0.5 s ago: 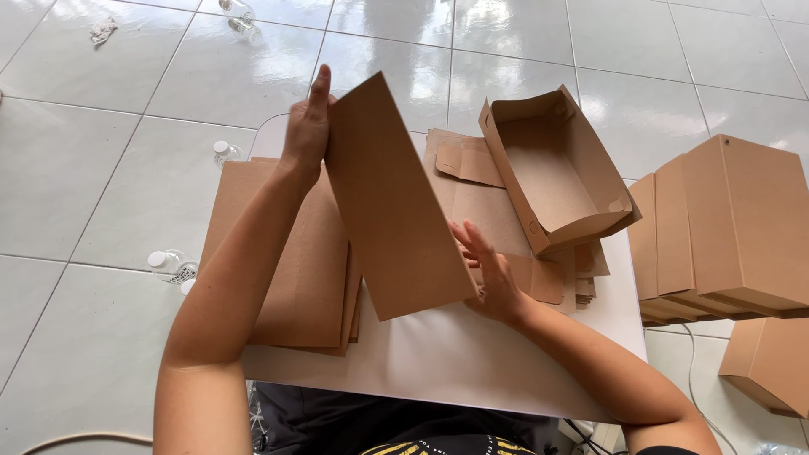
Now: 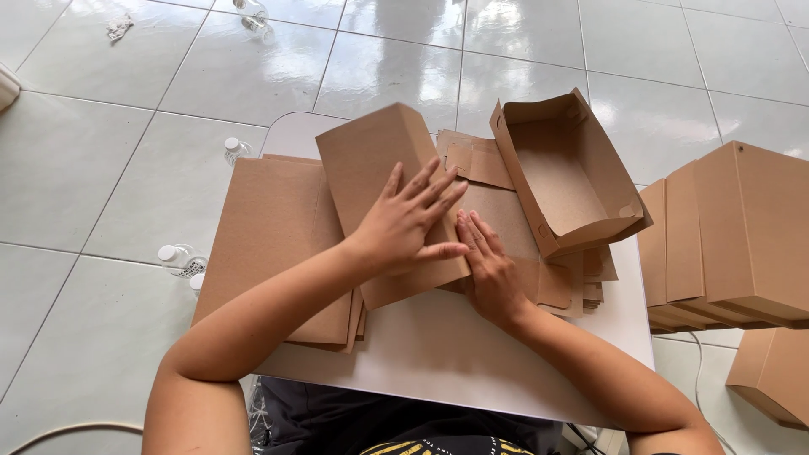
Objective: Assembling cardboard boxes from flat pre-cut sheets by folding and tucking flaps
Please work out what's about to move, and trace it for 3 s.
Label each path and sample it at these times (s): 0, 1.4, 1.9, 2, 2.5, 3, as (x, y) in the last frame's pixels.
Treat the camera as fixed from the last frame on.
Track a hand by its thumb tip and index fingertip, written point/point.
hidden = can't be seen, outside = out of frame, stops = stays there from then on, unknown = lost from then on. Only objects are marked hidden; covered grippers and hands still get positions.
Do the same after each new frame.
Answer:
brown cardboard box sleeve: (389, 202) (388, 219) (388, 217) (388, 218) (390, 214) (429, 201)
left hand: (466, 257)/(466, 186) (430, 243)/(427, 173) (446, 237)/(441, 184) (438, 218)/(427, 171) (360, 127)/(334, 116) (325, 154)/(332, 109)
right hand: (464, 259)/(458, 221) (472, 267)/(445, 234) (471, 269)/(444, 234) (472, 268)/(445, 234) (461, 262)/(440, 248) (516, 251)/(521, 226)

